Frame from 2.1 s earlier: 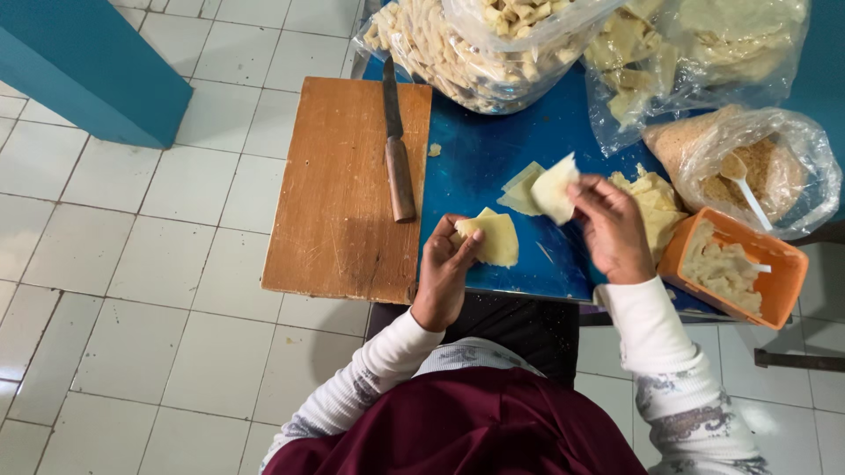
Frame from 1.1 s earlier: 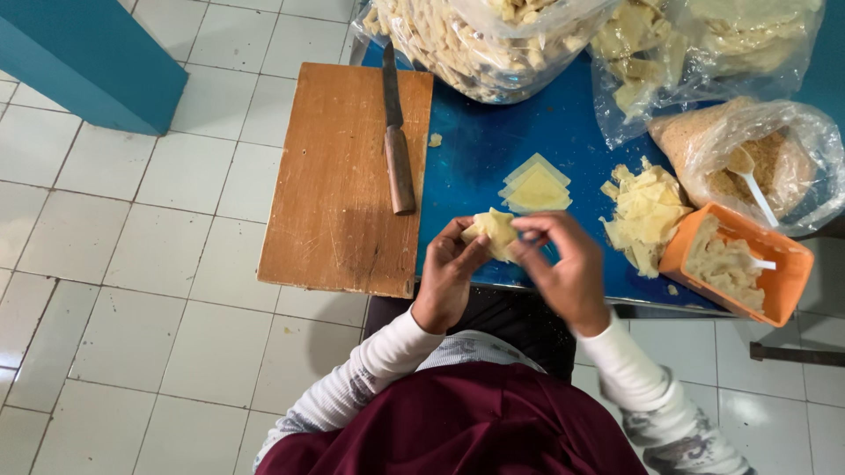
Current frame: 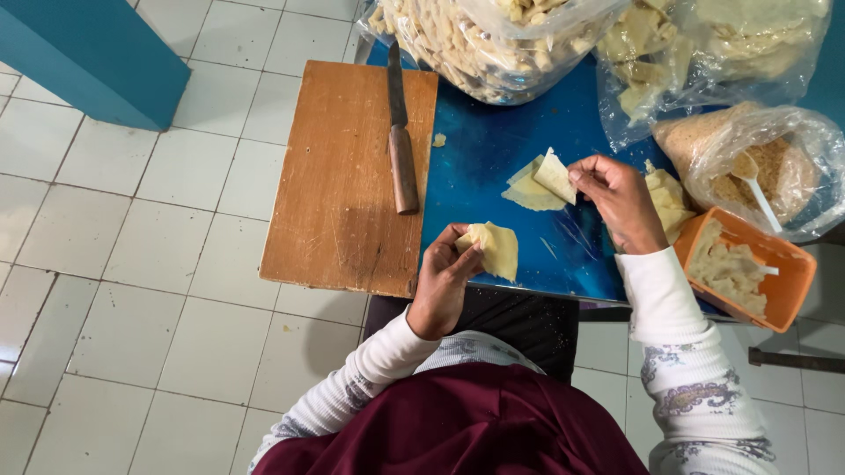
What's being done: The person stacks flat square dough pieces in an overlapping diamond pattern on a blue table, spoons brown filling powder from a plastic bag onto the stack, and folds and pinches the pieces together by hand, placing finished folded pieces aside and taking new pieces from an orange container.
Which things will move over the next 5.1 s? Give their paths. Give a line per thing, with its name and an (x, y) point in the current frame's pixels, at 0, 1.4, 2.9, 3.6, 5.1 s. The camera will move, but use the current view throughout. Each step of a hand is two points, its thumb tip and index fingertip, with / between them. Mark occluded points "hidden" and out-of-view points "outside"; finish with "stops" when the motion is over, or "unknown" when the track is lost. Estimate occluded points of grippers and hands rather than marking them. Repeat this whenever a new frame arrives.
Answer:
small stack of dough sheets: (491, 248) (500, 238) (498, 226) (503, 237) (500, 236)
thin square dough sheet: (554, 177) (539, 198) (539, 198) (539, 198) hidden
thin square dough sheet: hidden hidden hidden (522, 230) (537, 212)
left hand: (478, 241)/(479, 236) (500, 233)/(494, 228) (491, 233)/(488, 220) (514, 240)/(499, 223) (499, 253)/(499, 222)
right hand: (566, 167)/(563, 170) (521, 237)/(520, 230) (508, 247)/(521, 222) (534, 231)/(530, 231) (507, 253)/(511, 236)

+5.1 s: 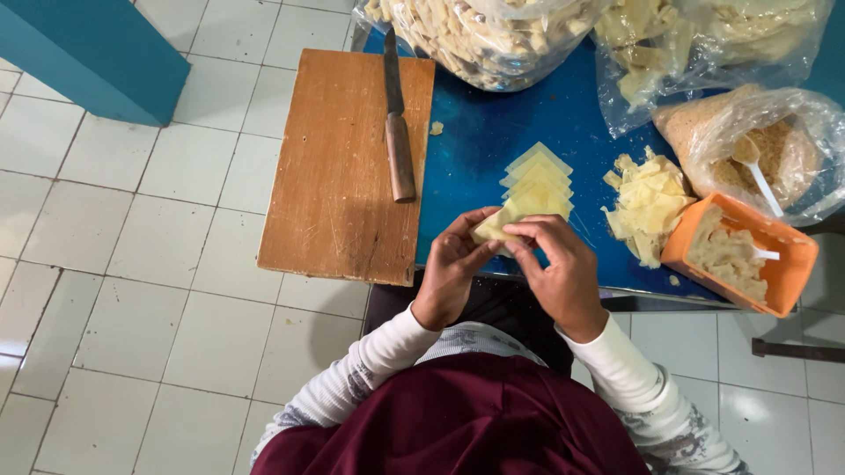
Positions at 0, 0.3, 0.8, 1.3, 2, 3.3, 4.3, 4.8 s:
small stack of dough sheets: (499, 226) (497, 233) (501, 248) (488, 243) (470, 246) (501, 233) (473, 250) hidden
thin square dough sheet: hidden hidden (516, 231) (562, 198) (534, 219) (535, 211) hidden hidden
thin square dough sheet: hidden hidden hidden hidden hidden (504, 223) (533, 226) (537, 221)
left hand: (498, 243)/(498, 212) (513, 241)/(499, 220) (511, 241)/(507, 237) (487, 239)/(490, 230) (467, 247)/(468, 235) (492, 238)/(492, 224) (476, 268)/(465, 235) (510, 270)/(504, 233)
right hand: (507, 242)/(510, 225) (522, 233)/(519, 233) (533, 235)/(528, 239) (588, 188)/(585, 183) (523, 245)/(527, 223) (515, 236)/(515, 231) (536, 247)/(529, 240) (536, 256)/(535, 252)

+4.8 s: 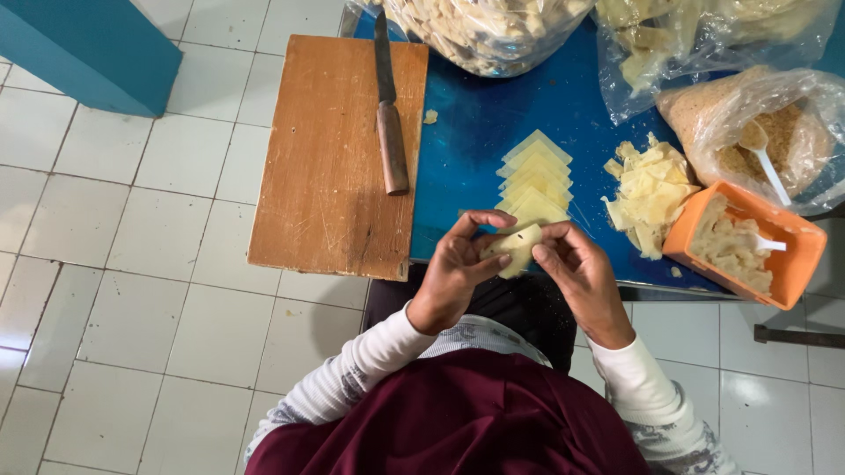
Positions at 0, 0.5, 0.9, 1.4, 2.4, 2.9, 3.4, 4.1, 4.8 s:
pale yellow dough wrapper: (518, 247) (529, 231) (531, 233) stops
left hand: (508, 262)/(503, 224) (513, 239)/(521, 205) (510, 255)/(526, 222) (501, 252)/(522, 224) (495, 252)/(522, 222) (519, 258)/(523, 225) (520, 258)/(522, 229) (519, 262)/(516, 233) (519, 260)/(514, 231)
right hand: (536, 247)/(534, 242) (540, 222)/(550, 209) (541, 230)/(556, 210) (644, 268)/(674, 233) (678, 276)/(698, 264) (572, 229)/(530, 200) (578, 225)/(528, 197) (698, 284)/(712, 248) (666, 264)/(686, 256)

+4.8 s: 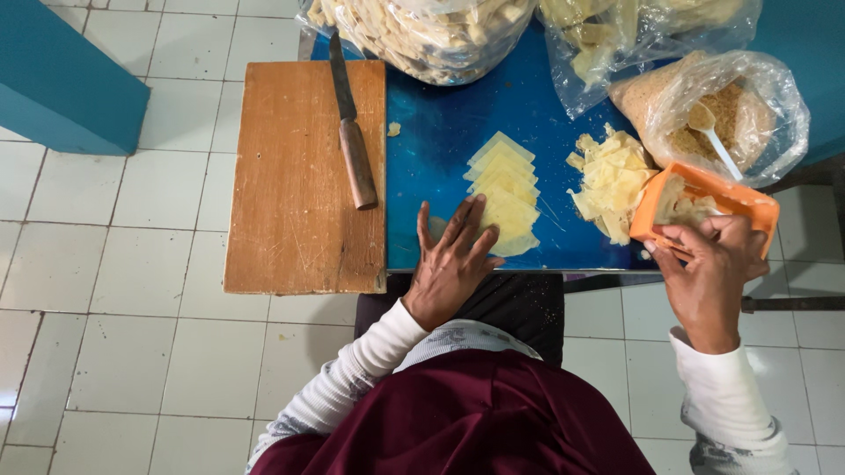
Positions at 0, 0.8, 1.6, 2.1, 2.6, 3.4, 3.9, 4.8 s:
left hand: (501, 259)/(492, 231) (497, 258)/(495, 228) (505, 262)/(497, 233) (512, 266)/(498, 230) (512, 269)/(499, 233) (511, 266)/(498, 232) (510, 260)/(497, 229) (477, 243)/(491, 232)
right hand: (643, 247)/(660, 237) (567, 224)/(534, 193) (558, 200)/(497, 179) (567, 164)/(517, 137) (556, 172)/(506, 149) (547, 148)/(488, 121) (567, 147)/(518, 120) (752, 158)/(742, 160)

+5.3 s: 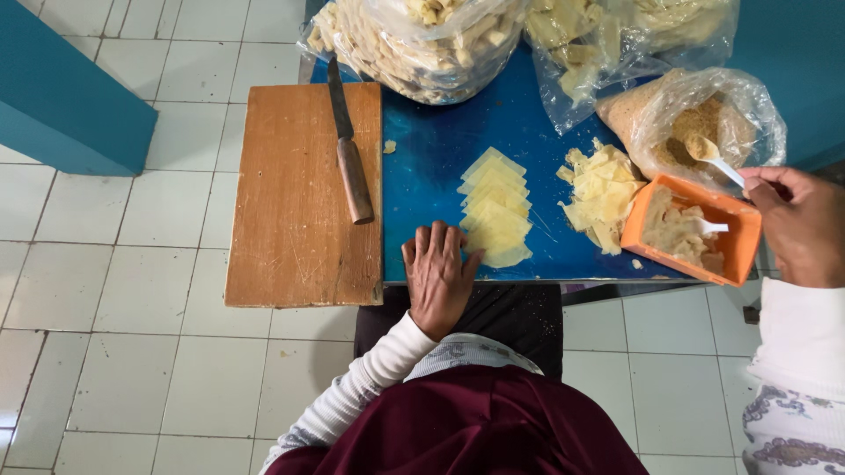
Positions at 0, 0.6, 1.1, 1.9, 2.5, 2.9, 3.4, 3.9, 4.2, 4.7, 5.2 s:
white plastic spoon: (718, 161) (527, 246) (525, 253) (612, 202) (690, 157) stops
left hand: (481, 252)/(461, 245) (480, 249)/(467, 246) (482, 248)/(478, 243) (495, 267)/(491, 238) (497, 270)/(493, 238) (499, 273)/(495, 239) (496, 253)/(491, 246) (488, 243)/(488, 242) (491, 243)/(489, 242) (495, 233)/(489, 235) (493, 236)/(495, 229)
right hand: (749, 179)/(744, 173) (563, 255)/(555, 246) (561, 275)/(548, 260) (650, 182)/(640, 176) (536, 250)/(539, 247) (519, 263)/(510, 244) (519, 236)/(518, 234) (510, 252)/(505, 239) (505, 249)/(509, 242) (506, 242)/(510, 229) (509, 239)/(511, 228)

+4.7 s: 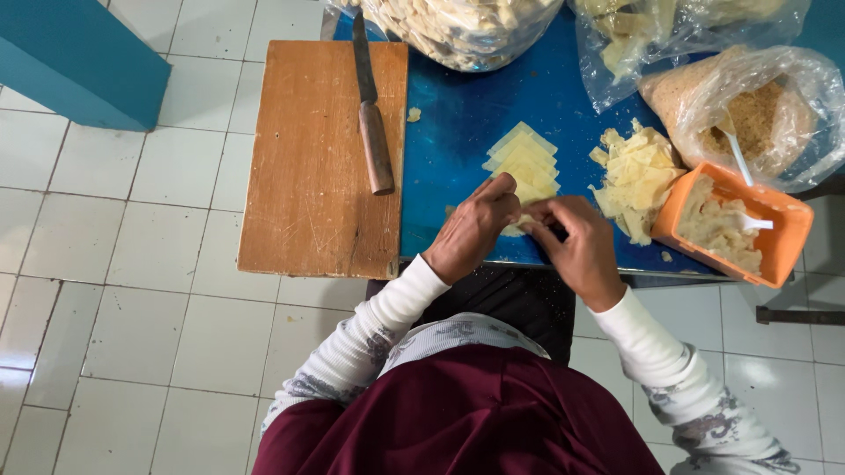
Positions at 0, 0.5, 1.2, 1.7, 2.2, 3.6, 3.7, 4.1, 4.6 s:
pale yellow dough wrapper: (523, 216) (521, 210) (519, 189) (525, 191) (549, 179) hidden hidden hidden hidden
left hand: (515, 213)/(508, 215) (512, 217)/(514, 210) (514, 255)/(515, 223) (515, 253)/(517, 224) (518, 243)/(517, 218) (506, 215)/(485, 196) (505, 218)/(483, 205) (497, 217)/(483, 218) (497, 214)/(489, 217)
right hand: (525, 224)/(530, 211) (528, 221)/(532, 209) (561, 194)/(528, 156) (530, 196)/(527, 183) (554, 188)/(568, 163) unknown

